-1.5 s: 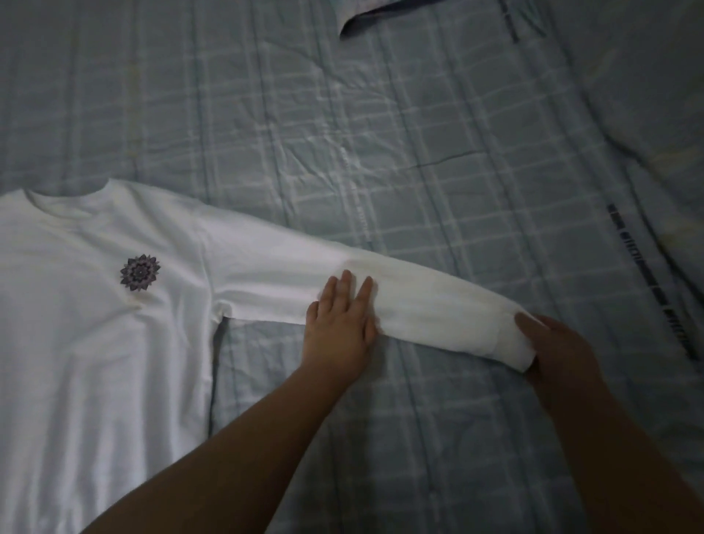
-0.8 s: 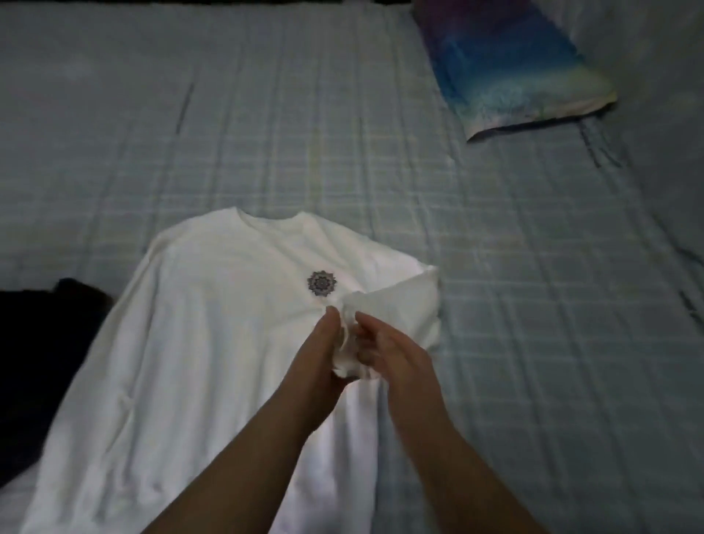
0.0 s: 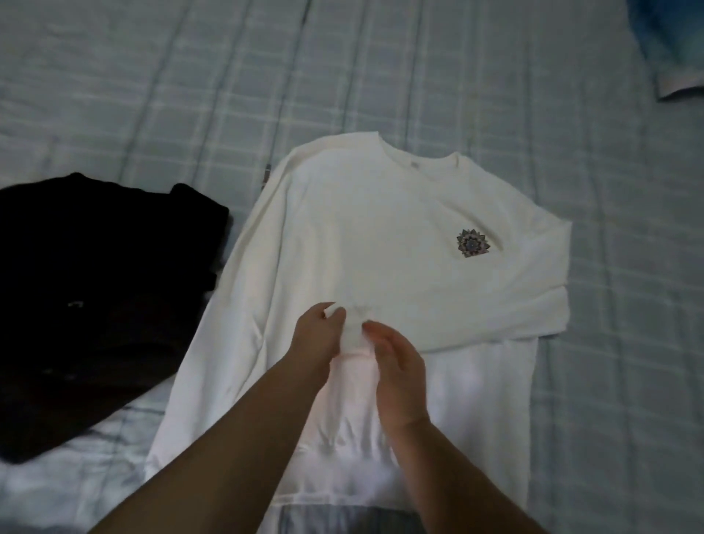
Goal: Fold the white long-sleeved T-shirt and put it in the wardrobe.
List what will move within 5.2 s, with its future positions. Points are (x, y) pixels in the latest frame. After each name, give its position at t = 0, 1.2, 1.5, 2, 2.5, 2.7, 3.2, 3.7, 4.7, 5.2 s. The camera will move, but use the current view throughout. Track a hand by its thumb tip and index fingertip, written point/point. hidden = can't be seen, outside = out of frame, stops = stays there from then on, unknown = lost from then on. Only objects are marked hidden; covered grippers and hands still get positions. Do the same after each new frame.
white long-sleeved T-shirt: (385, 308) (403, 304) (421, 308) (461, 294) (479, 280) (468, 281) (474, 288) (471, 288) (424, 305) (348, 327)
left hand: (344, 311)/(352, 309) (355, 282)/(360, 247) (461, 242)/(467, 224) (534, 217)/(521, 219) (534, 197)/(537, 195) (536, 199)/(538, 190) (528, 202)/(540, 206) (542, 203)/(548, 205) (300, 338)/(289, 295) (171, 422)/(151, 388)
right hand: (378, 348)/(365, 329) (465, 299)/(459, 296) (532, 317)/(532, 314) (542, 297)/(552, 293) (565, 322)/(594, 311) (547, 319)/(561, 306) (553, 313)/(562, 322) (573, 320)/(569, 302) (352, 336)/(355, 297) (196, 394)/(211, 347)

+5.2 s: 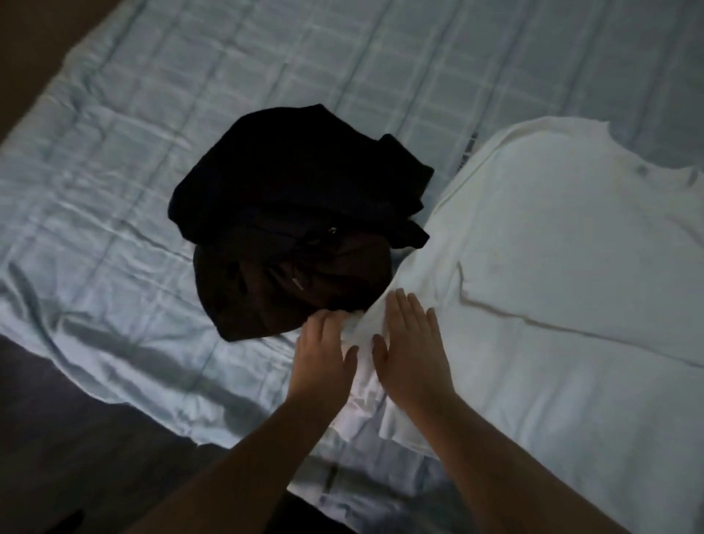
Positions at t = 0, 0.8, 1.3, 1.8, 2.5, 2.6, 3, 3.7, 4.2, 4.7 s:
white long-sleeved T-shirt: (561, 325) (669, 315) (560, 254) (568, 234) outside (673, 356) (613, 339) (607, 324) (592, 311) (592, 246)
left hand: (354, 351)/(344, 317) (297, 142)/(310, 135) (207, 106)/(194, 115) (219, 81)/(240, 58) outside outside (701, 393)/(693, 357) (644, 381)/(658, 345) (522, 290)/(526, 253) (467, 231)/(459, 209)
right hand: (382, 336)/(396, 298) (383, 242)/(398, 195) (286, 169)/(310, 131) (302, 168)/(308, 87) outside outside (678, 391)/(669, 368) (672, 421)/(652, 431) (599, 315)/(624, 290) (507, 182)/(521, 159)

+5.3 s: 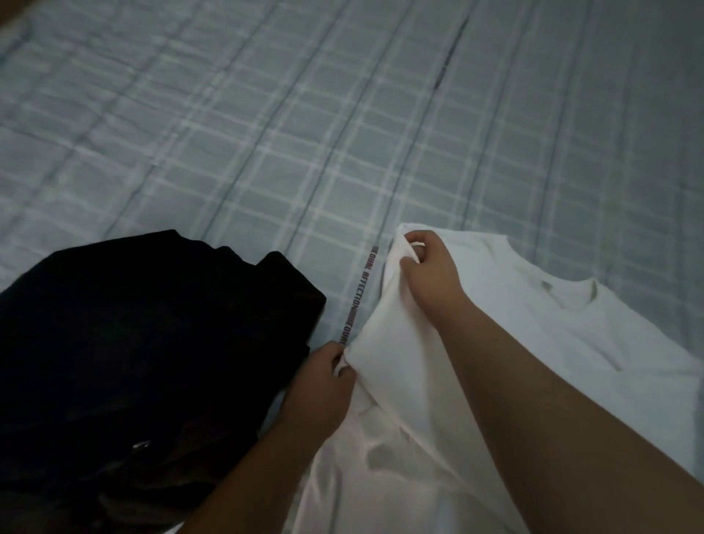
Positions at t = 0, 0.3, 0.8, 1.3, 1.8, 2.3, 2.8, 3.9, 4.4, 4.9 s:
white long-sleeved T-shirt: (462, 407) (455, 410) (461, 415) (473, 440) (473, 440) (473, 440) (480, 456) outside outside (536, 522)
left hand: (346, 366)/(353, 363) (357, 363)/(350, 366) (341, 384)/(339, 339) (440, 324)/(437, 285) (443, 323)/(432, 279) outside outside outside outside (379, 481)/(366, 482)
right hand: (411, 263)/(404, 240) (402, 247)/(388, 229) (414, 257)/(415, 217) (573, 383)/(587, 350) (626, 402)/(649, 376) outside outside outside outside outside

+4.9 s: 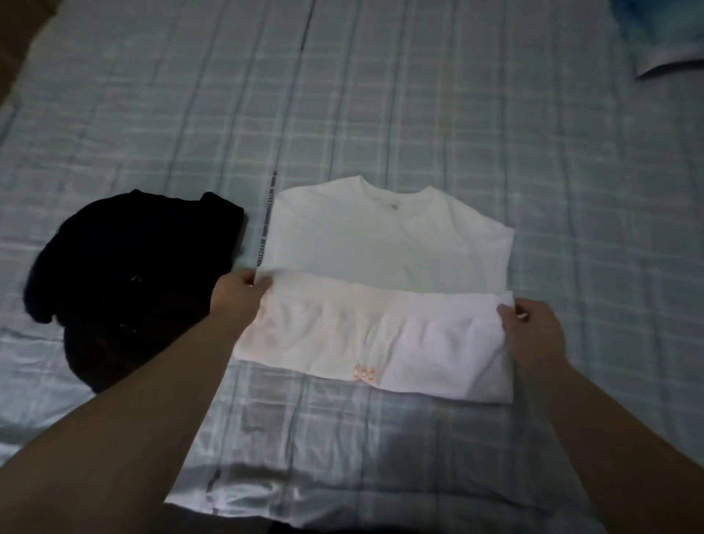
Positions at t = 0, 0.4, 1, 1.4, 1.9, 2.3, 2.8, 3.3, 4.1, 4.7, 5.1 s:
white long-sleeved T-shirt: (385, 292) (379, 289) (380, 287) (381, 286) (376, 296) (378, 320) (374, 330) (375, 329) (369, 328) (347, 320) (295, 306)
left hand: (269, 276)/(266, 282) (306, 289)/(308, 267) (317, 224)/(318, 201) (332, 188)/(329, 181) (304, 213)/(308, 205) (276, 327)/(281, 324) (260, 362)/(281, 348) (294, 313)/(290, 283) (473, 350)/(477, 314) (398, 312)/(405, 306) (261, 311)/(250, 292)
right hand: (503, 306)/(502, 322) (469, 304)/(474, 284) (452, 248)/(457, 225) (458, 204)/(458, 197) (483, 237)/(476, 230) (467, 357)/(463, 345) (452, 394)/(445, 375) (447, 340)/(459, 310) (500, 331)/(503, 334) (414, 319)/(431, 304) (260, 323)/(256, 298)

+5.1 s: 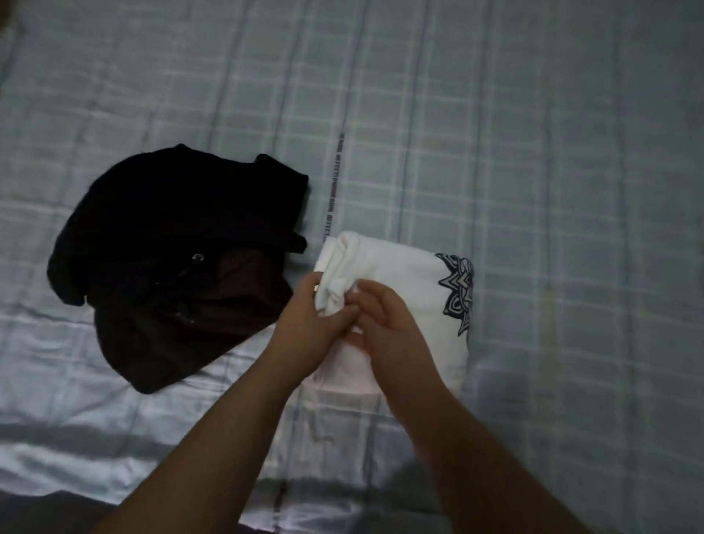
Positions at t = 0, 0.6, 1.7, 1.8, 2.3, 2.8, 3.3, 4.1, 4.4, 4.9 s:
white long-sleeved T-shirt: (401, 303) (384, 307) (391, 311) (392, 310) (412, 312) hidden hidden hidden hidden hidden
left hand: (359, 307)/(343, 282) (356, 306)/(371, 260) (345, 263)/(322, 243) (346, 263)/(324, 246) (332, 277)/(312, 236) unknown
right hand: (358, 323)/(352, 290) (405, 299)/(409, 262) (440, 305)/(463, 275) (441, 301)/(467, 269) (480, 286)/(496, 235) unknown

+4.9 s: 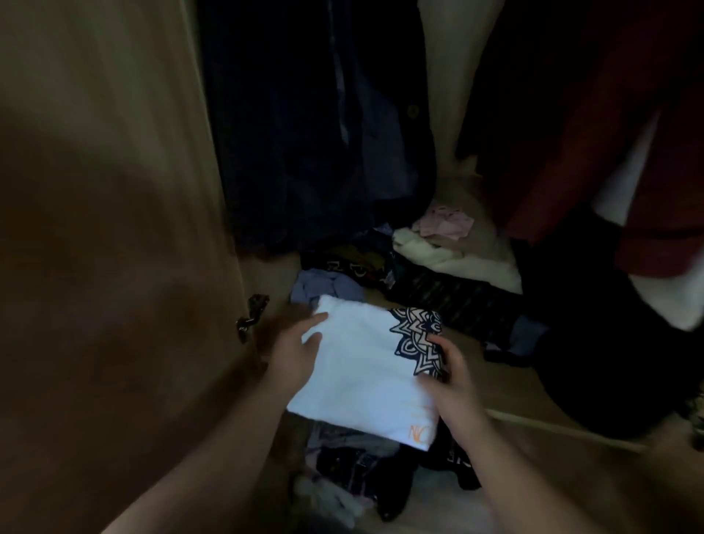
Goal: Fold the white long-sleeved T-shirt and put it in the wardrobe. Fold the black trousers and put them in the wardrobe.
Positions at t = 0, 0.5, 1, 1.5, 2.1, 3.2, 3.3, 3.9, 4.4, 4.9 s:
white long-sleeved T-shirt: (368, 371) (394, 333) (359, 326) (320, 313) (327, 313) hidden hidden hidden hidden hidden
left hand: (318, 334)/(327, 317) (386, 332)/(389, 315) (373, 340)/(371, 325) (336, 328)/(336, 312) (424, 371)/(433, 339) unknown
right hand: (419, 386)/(423, 344) (423, 342)/(423, 327) (384, 339)/(391, 322) (345, 324)/(355, 312) (452, 395)/(470, 367) unknown

